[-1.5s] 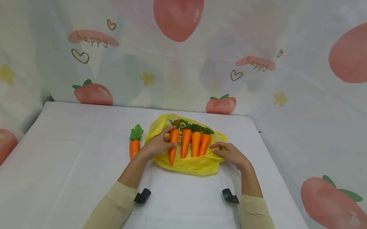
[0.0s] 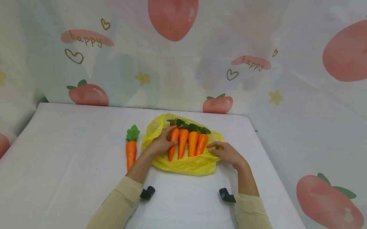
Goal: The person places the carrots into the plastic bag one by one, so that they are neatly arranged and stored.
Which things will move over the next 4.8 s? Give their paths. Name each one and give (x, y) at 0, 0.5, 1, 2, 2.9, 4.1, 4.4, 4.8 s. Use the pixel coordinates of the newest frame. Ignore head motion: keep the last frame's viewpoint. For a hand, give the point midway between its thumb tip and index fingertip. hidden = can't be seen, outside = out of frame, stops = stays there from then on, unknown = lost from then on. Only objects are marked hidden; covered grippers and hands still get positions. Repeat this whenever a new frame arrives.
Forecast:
left hand: (183, 133) (183, 134) (183, 134) (182, 134) (182, 137) (181, 142) (179, 144) (176, 146)

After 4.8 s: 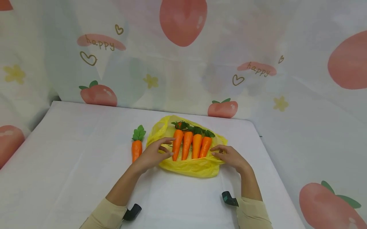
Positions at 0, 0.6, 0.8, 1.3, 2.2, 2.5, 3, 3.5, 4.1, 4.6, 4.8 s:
left hand: (181, 147) (175, 150) (175, 153) (167, 156) (151, 152) (145, 150) stops

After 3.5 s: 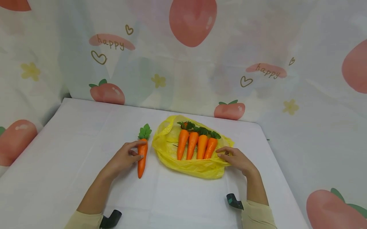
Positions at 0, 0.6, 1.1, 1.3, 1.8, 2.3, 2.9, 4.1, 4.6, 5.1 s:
toy carrot with bright green leaves: (142, 154) (142, 154) (140, 152) (140, 153) (139, 153) (139, 156) (135, 163) (152, 175) (158, 174) (164, 171)
left hand: (152, 150) (152, 150) (150, 148) (150, 148) (150, 148) (149, 151) (146, 158) (164, 173) (169, 172) (175, 169)

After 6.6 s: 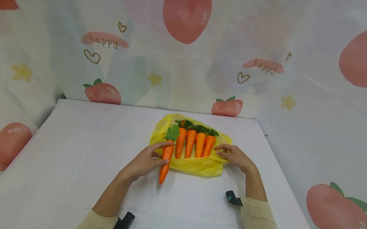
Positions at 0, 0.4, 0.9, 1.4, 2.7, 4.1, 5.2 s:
toy carrot with bright green leaves: (167, 157) (169, 155) (172, 150) (171, 146) (172, 140) stops
left hand: (179, 153) (179, 150) (183, 145) (182, 141) (183, 134) stops

